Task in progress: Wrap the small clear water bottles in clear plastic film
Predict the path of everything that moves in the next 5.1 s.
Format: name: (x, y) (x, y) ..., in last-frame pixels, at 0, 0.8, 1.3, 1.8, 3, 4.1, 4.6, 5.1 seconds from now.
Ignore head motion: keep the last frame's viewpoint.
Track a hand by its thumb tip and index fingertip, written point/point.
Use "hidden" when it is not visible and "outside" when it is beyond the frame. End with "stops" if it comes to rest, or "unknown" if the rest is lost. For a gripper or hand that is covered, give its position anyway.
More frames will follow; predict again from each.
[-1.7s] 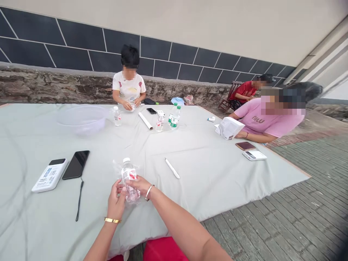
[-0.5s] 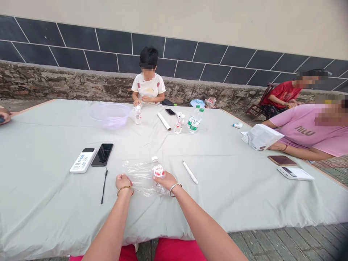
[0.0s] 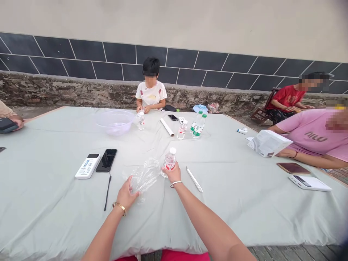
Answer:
small clear water bottle with red label: (170, 162) (164, 126) stops
small clear water bottle with red label: (141, 120) (141, 120) (141, 120) (141, 120) (141, 120) (144, 120) (151, 156) (157, 177)
clear plastic film piece: (144, 178) (141, 190) (139, 194) (133, 188) (128, 150) (119, 123) stops
clear plastic film piece: (141, 122) (141, 122) (141, 122) (141, 122) (141, 122) (143, 121) (151, 159) (157, 180)
left hand: (139, 190)/(132, 176) (136, 200)/(133, 202) (138, 182)/(135, 185) (133, 178)/(127, 182) (129, 141)/(128, 142) (146, 184)/(146, 172) (140, 168)/(143, 168) (155, 175)/(152, 178)
right hand: (163, 168)/(170, 161) (144, 204)/(137, 180) (139, 196)/(138, 196) (170, 171)/(174, 163) unknown

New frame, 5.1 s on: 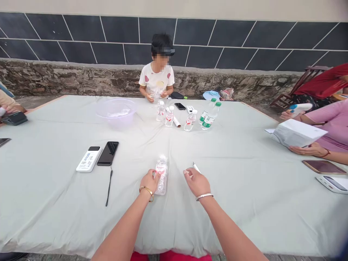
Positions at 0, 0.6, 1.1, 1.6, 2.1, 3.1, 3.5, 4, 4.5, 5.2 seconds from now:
small clear water bottle with red label: (160, 175) (158, 178) (158, 178) (159, 180) (164, 180) (165, 175) (151, 177) (139, 175) (161, 179) (155, 179)
clear plastic film piece: (160, 178) (158, 181) (158, 181) (159, 184) (165, 186) (169, 186) (158, 189) (156, 185) (165, 188) (153, 190)
white pen-shaped cutter: (196, 168) (170, 164) (184, 202) (199, 181) stops
left hand: (158, 171)/(155, 173) (152, 173)/(152, 176) (153, 173)/(153, 176) (159, 174)/(155, 178) (162, 173)/(158, 179) (176, 192)/(174, 176) (148, 182)/(149, 172) (142, 178)/(137, 170) (159, 186)/(155, 177) (144, 186)/(143, 192)
right hand: (183, 173)/(185, 175) (174, 164)/(170, 163) (190, 199)/(185, 196) (166, 188)/(167, 180) (174, 186)/(176, 190) (180, 172)/(172, 177) (169, 177)/(166, 172) (167, 171)/(166, 171) (161, 173)/(166, 170) (148, 179)/(160, 162)

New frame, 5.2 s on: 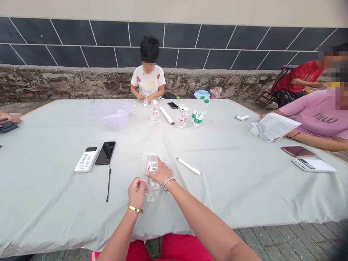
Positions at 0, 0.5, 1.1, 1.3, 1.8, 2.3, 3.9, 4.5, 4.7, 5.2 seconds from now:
small clear water bottle with red label: (152, 173) (161, 169) (165, 157) (173, 153) (171, 147) stops
clear plastic film piece: (151, 181) (155, 175) (141, 171) (141, 172) (142, 174) (127, 203) (145, 215) (146, 202) (147, 197) (130, 201)
left hand: (143, 179)/(142, 185) (144, 174)/(140, 166) (129, 181)/(130, 183) (127, 183)/(126, 187) (125, 191)/(124, 192) (133, 195)/(126, 194) unknown
right hand: (146, 173)/(157, 157) (156, 173)/(164, 157) (164, 159)/(168, 148) (169, 154)/(175, 147) (169, 157)/(173, 145) (143, 208)/(140, 204) (146, 206)/(147, 203) (150, 206)/(146, 196) (152, 206)/(146, 195) (151, 207)/(148, 197)

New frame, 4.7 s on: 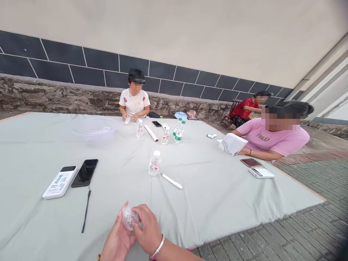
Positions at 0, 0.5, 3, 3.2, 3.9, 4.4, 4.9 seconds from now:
small clear water bottle with red label: (128, 119) (128, 119) (128, 119) (128, 119) (128, 119) (122, 122) (123, 160)
clear plastic film piece: (129, 218) (108, 227) (105, 130) stops
clear plastic film piece: hidden hidden (129, 128) (129, 128) (129, 128) (128, 133) (136, 175)
left hand: (123, 208)/(128, 202) (120, 214)/(116, 204) (129, 199)/(131, 184) (130, 193)/(131, 181) (133, 199)/(133, 186) (132, 201)/(133, 187) (121, 187)/(123, 184)
right hand: (135, 226)/(130, 214) (134, 228)/(131, 217) (149, 146)/(152, 142) (145, 159)/(145, 153) (128, 140)/(134, 135) (126, 139)/(131, 137) (135, 180)/(133, 182)

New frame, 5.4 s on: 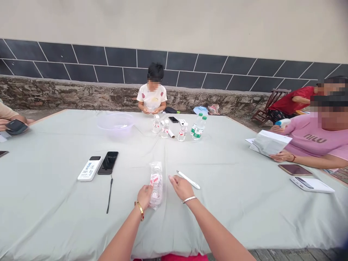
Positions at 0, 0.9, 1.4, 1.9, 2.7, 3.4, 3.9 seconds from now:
small clear water bottle with red label: (156, 186) (159, 188) (158, 188) (158, 187) (153, 188) (150, 183) (150, 190)
white pen-shaped cutter: (189, 180) (173, 181) (190, 182) (187, 186) stops
left hand: (151, 183)/(152, 189) (158, 187)/(155, 188) (157, 188)/(153, 188) (155, 187)/(153, 189) (143, 184)/(137, 179) (153, 188)/(142, 180) (146, 190)/(142, 180)
right hand: (170, 177)/(171, 183) (175, 184)/(173, 183) (194, 185)/(191, 181) (161, 184)/(162, 187) (169, 187)/(169, 191) (166, 192)/(168, 200) (172, 195)/(164, 189)

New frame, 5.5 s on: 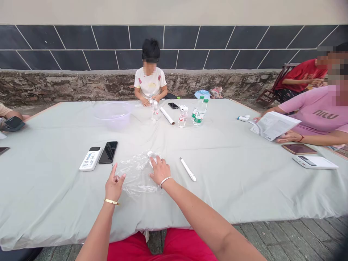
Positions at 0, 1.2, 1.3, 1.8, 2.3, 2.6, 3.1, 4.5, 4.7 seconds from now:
small clear water bottle with red label: (154, 165) (172, 148) (172, 147) (173, 142) (173, 142) (173, 142) (173, 142) (166, 115) (166, 115)
clear plastic film piece: (137, 174) (144, 168) (144, 168) (140, 177) (141, 181) (145, 184) (146, 174) (125, 124) (119, 109)
left hand: (124, 173)/(119, 167) (129, 181)/(132, 182) (127, 181)/(130, 183) (141, 201)/(146, 204) (134, 159)/(127, 160) (139, 172)/(138, 175) (151, 164)/(145, 166) (126, 124)/(129, 121) (122, 112)/(119, 108)
right hand: (150, 173)/(151, 157) (167, 155)/(173, 148) (168, 154)/(174, 147) (169, 148)/(177, 140) (140, 197)/(140, 193) (149, 189)/(148, 192) (148, 186)/(146, 183) (163, 125)/(168, 122) (161, 130)/(163, 126)

